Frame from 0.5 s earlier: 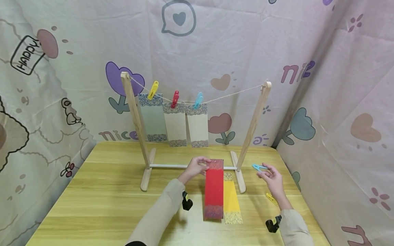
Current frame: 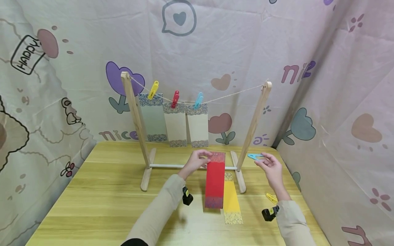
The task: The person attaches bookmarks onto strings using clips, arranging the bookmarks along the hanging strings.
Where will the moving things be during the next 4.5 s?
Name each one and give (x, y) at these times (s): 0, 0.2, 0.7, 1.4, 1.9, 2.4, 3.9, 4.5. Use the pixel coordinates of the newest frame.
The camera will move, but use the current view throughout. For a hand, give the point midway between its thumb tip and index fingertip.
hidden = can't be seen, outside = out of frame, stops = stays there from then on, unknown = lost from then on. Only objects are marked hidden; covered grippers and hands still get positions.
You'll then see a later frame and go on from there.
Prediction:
red bookmark: (215, 179) (216, 177) (218, 167) (221, 155) (221, 149) (221, 144) (217, 132) (214, 129)
blue clip: (255, 157) (252, 150) (247, 135) (241, 115) (238, 102) (230, 93) (222, 102) (222, 104)
left hand: (208, 159) (209, 157) (209, 146) (211, 136) (210, 130) (209, 125) (206, 114) (207, 113)
right hand: (258, 160) (254, 153) (248, 135) (243, 114) (240, 100) (232, 90) (222, 97) (220, 101)

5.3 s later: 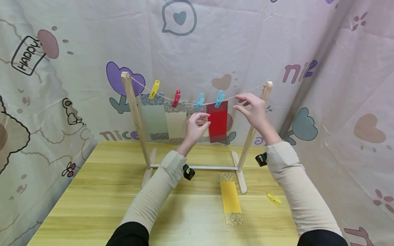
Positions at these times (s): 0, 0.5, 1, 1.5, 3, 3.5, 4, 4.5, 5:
left hand: (206, 119) (206, 127) (207, 138) (209, 148) (217, 178) (217, 184) (221, 187) stops
right hand: (232, 101) (246, 113) (254, 130) (260, 143) (269, 184) (270, 192) (271, 199) (272, 203) (272, 202)

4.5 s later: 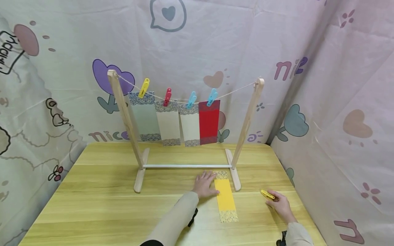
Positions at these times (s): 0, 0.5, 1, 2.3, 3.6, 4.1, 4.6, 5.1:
yellow bookmark: (225, 195) (225, 195) (222, 198) (217, 201) (214, 208) (215, 206) (217, 203) (218, 200)
yellow clip: (268, 195) (268, 195) (267, 196) (265, 197) (262, 191) (260, 188) (259, 185) (260, 180)
left hand: (215, 185) (214, 187) (211, 192) (208, 193) (205, 193) (205, 192) (207, 181) (208, 181)
right hand: (265, 199) (265, 199) (264, 198) (263, 198) (259, 193) (257, 189) (256, 186) (256, 183)

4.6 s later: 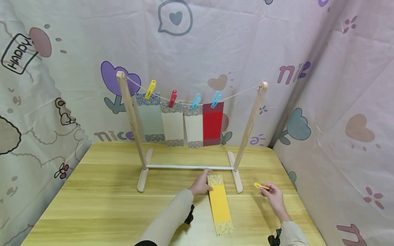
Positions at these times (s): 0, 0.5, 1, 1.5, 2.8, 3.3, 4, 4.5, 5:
yellow bookmark: (219, 204) (220, 201) (221, 197) (222, 193) (225, 182) (228, 177) (231, 168) (231, 162) (231, 157)
yellow clip: (262, 187) (262, 182) (262, 175) (262, 166) (260, 149) (260, 140) (259, 129) (260, 122) (258, 114)
left hand: (209, 182) (211, 182) (212, 178) (214, 173) (218, 161) (222, 156) (224, 147) (224, 141) (223, 136)
right hand: (258, 188) (258, 185) (261, 178) (262, 171) (260, 150) (261, 142) (261, 130) (262, 121) (261, 113)

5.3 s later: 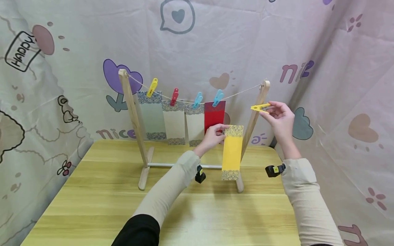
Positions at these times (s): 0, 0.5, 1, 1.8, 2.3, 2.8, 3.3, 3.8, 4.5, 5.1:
yellow bookmark: (232, 153) (233, 148) (236, 142) (238, 135) (237, 132) (237, 132) (237, 128) (237, 126) (236, 125) (234, 117)
yellow clip: (260, 108) (260, 98) (255, 92) (249, 87) (247, 90) (245, 94) (244, 98) (244, 99) (242, 94) (240, 94)
left hand: (225, 132) (226, 128) (228, 123) (228, 117) (228, 115) (228, 115) (227, 111) (227, 110) (226, 110) (221, 116)
right hand: (262, 107) (263, 96) (258, 89) (253, 82) (250, 85) (247, 89) (246, 91) (245, 93) (242, 89) (243, 90)

